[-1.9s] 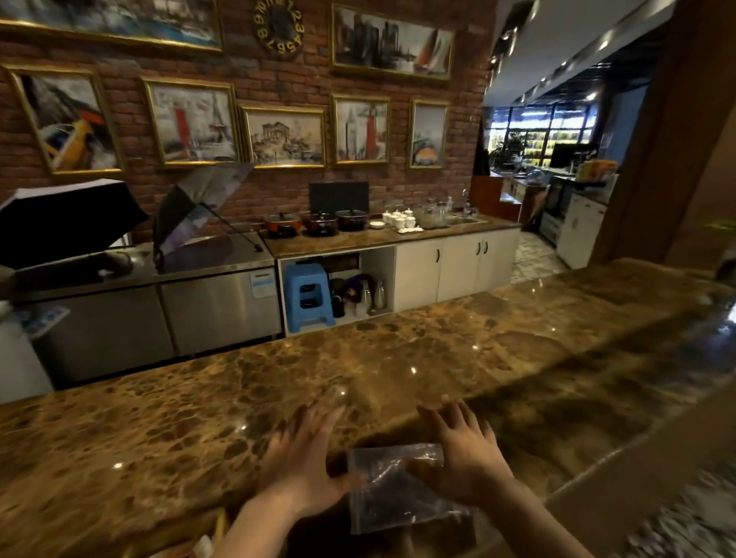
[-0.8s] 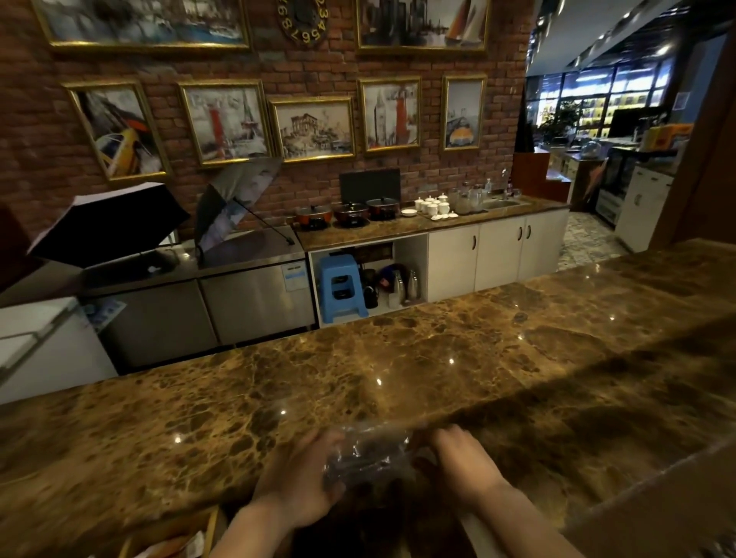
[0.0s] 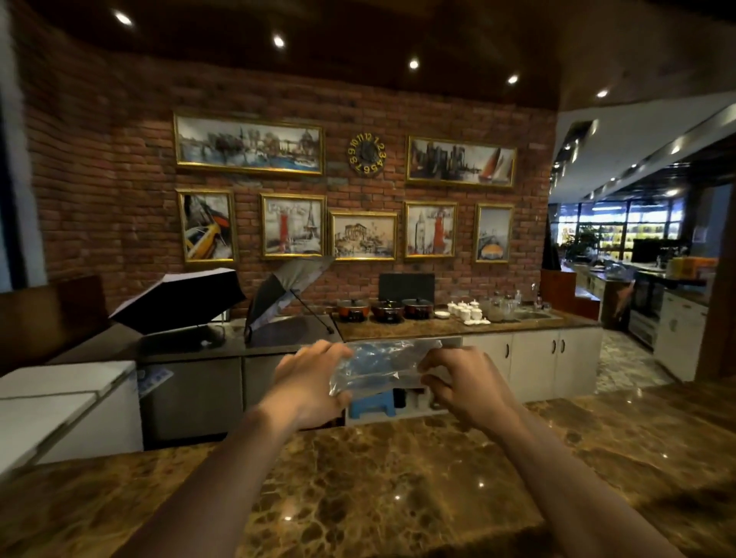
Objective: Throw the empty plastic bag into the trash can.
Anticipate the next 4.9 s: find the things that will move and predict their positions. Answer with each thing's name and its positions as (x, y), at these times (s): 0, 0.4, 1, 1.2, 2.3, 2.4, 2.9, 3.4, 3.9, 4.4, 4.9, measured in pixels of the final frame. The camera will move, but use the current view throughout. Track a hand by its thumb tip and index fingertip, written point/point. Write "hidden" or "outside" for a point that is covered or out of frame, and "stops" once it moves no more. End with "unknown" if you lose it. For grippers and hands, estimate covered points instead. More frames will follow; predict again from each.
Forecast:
clear plastic bag: (385, 365) (233, 366) outside outside hidden hidden hidden hidden hidden outside outside
left hand: (354, 389)/(355, 348) (178, 400)/(181, 348) outside unknown
right hand: (424, 380)/(417, 367) (262, 376)/(256, 365) outside outside unknown

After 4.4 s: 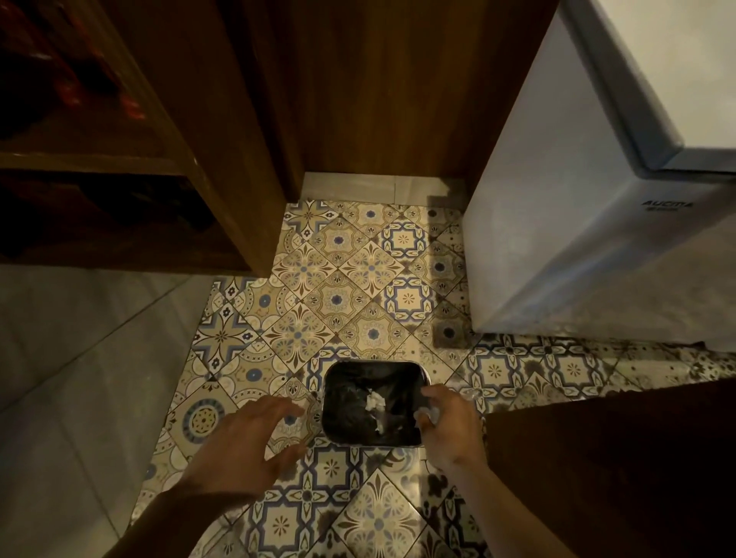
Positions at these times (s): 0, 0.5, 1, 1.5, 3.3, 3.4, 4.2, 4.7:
clear plastic bag: (425, 412) (461, 399) (461, 399) (461, 399) (439, 405) (441, 393) (438, 295) (396, 339)
left hand: (305, 445)/(305, 409) (322, 450)/(320, 413) (373, 442)/(368, 400) (422, 365)/(420, 344) unknown
right hand: (421, 411)/(423, 387) (467, 447)/(466, 438) (517, 469)/(514, 460) (488, 419)/(488, 412) (437, 434)/(440, 416) (440, 422)/(443, 411) (450, 316)/(464, 288) (433, 332)/(427, 318)

